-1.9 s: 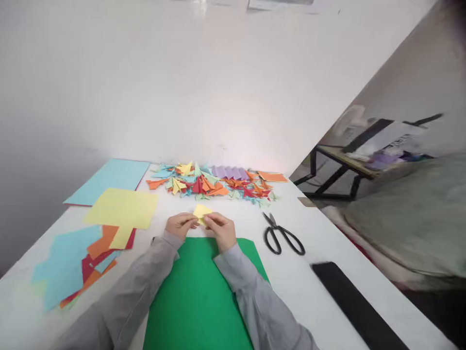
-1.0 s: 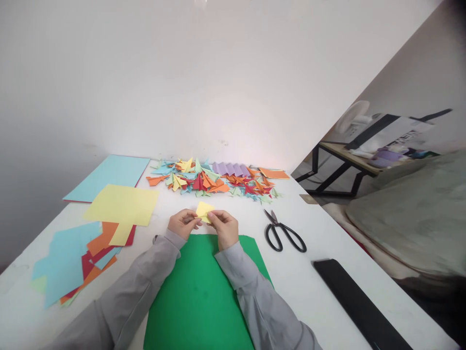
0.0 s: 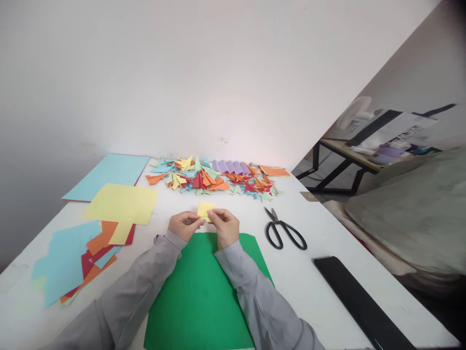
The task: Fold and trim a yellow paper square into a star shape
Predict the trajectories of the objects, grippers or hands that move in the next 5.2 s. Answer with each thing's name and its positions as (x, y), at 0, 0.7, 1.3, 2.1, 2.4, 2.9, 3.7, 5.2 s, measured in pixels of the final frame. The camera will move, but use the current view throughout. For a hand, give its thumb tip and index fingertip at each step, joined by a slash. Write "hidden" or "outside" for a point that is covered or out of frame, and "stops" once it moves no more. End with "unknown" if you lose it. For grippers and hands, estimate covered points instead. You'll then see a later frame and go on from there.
left hand: (204, 219)/(201, 218) (205, 217)/(188, 216) (204, 217)/(192, 217) (204, 217)/(200, 218) (206, 217)/(204, 219) (206, 218)/(204, 220) stops
right hand: (209, 211)/(211, 212) (209, 211)/(212, 213) (210, 211)/(215, 210) (209, 212)/(213, 211) (207, 213)/(213, 211) (207, 214)/(209, 210) (209, 214)/(211, 212) (207, 213)/(207, 221)

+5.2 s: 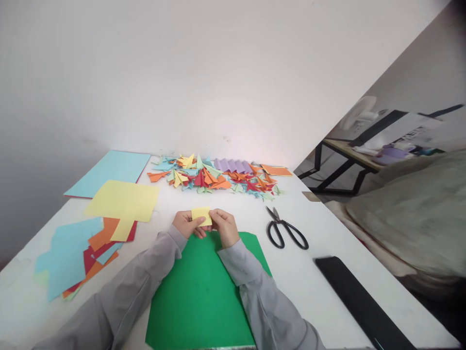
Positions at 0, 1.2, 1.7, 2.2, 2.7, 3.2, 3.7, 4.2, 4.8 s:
small folded yellow paper square: (202, 216) (201, 225) (201, 224) (201, 222) (203, 223) (206, 221) (206, 220) (211, 212) (209, 212)
left hand: (209, 218)/(206, 221) (209, 230)/(205, 230) (209, 229)/(205, 230) (209, 229)/(203, 228) (208, 228)/(206, 231) (208, 225)/(206, 229) (209, 224)/(205, 208) (206, 220)/(203, 214) (203, 217)/(201, 215)
right hand: (209, 211)/(209, 219) (204, 225)/(209, 232) (203, 227)/(209, 230) (201, 221)/(206, 229) (208, 211)/(207, 228) (206, 214)/(206, 229) (204, 216)/(207, 232) (211, 209)/(211, 224) (205, 215)/(206, 220)

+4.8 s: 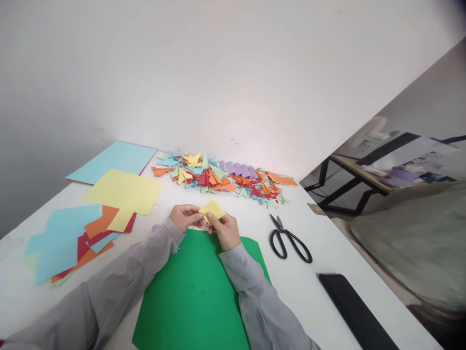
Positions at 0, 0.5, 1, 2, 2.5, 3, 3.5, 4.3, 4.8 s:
small folded yellow paper square: (212, 211) (210, 213) (209, 214) (202, 223) (201, 225) (204, 221) (206, 216) (202, 215) (200, 218)
right hand: (207, 213)/(207, 219) (206, 215)/(204, 222) (205, 215)/(205, 220) (194, 227)/(196, 237) (195, 226)/(196, 237) (197, 224)/(199, 234) (201, 218)/(199, 230) (212, 219)/(209, 210) (205, 225)/(199, 222)

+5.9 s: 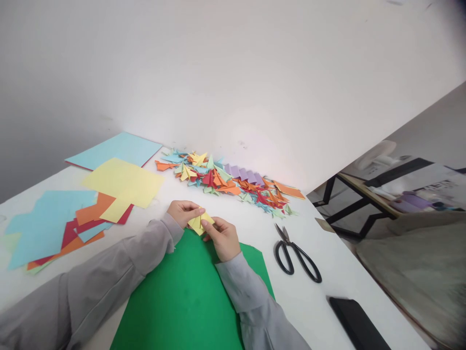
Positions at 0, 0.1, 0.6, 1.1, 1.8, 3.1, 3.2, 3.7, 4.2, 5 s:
left hand: (207, 210)/(203, 211) (206, 209)/(203, 211) (207, 209)/(202, 213) (208, 214)/(205, 214) (207, 217)/(205, 214) (209, 219)/(198, 219) (209, 216)/(196, 219) (207, 208)/(196, 219) (210, 219)/(198, 219) (208, 206)/(196, 220)
right hand: (202, 220)/(200, 225) (202, 220)/(200, 224) (201, 220)/(201, 228) (203, 219)/(201, 227) (203, 220)/(203, 229) (200, 224)/(202, 231) (200, 224)/(202, 232) (200, 225)/(202, 232) (201, 224)/(203, 231) (199, 222)/(203, 236)

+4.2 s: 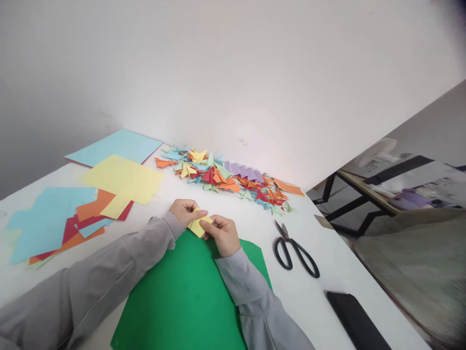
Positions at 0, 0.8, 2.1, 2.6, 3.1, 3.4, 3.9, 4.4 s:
left hand: (209, 215)/(198, 215) (207, 202)/(196, 217) (209, 231)/(205, 229) (205, 237)/(204, 231) (208, 229)/(203, 220) (209, 209)/(205, 214) (207, 208)/(205, 213) (210, 214)/(205, 215)
right hand: (201, 220)/(203, 228) (199, 218)/(203, 232) (208, 215)/(211, 233) (206, 216)/(210, 235) (213, 211)/(210, 229) (210, 216)/(211, 224) (212, 213)/(210, 218) (211, 214)/(209, 215)

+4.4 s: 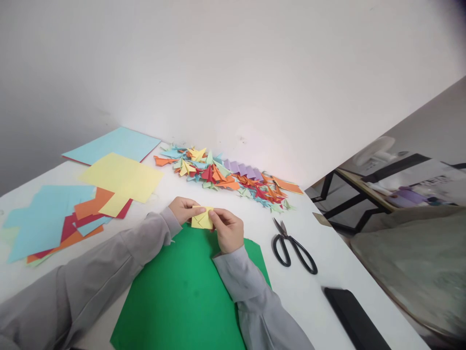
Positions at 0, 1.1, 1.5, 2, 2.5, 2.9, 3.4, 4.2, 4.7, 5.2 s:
small folded yellow paper square: (202, 218) (203, 221) (205, 215) (203, 211) (207, 208) (210, 203) (202, 205) (201, 205) (200, 200) (210, 204)
left hand: (208, 211)/(204, 212) (208, 227)/(203, 222) (209, 217)/(204, 210) (204, 206)/(200, 203) (209, 214)/(201, 211) (205, 199)/(200, 199) (204, 203)/(196, 196) (206, 210)/(199, 194) (202, 200)/(200, 191) (207, 212)/(204, 203)
right hand: (210, 211)/(208, 212) (210, 210)/(210, 217) (211, 208)/(213, 217) (207, 210)/(206, 218) (212, 208)/(209, 213) (217, 207)/(213, 203) (208, 219)/(203, 208) (209, 211)/(209, 205) (206, 215)/(204, 203) (211, 213)/(208, 205)

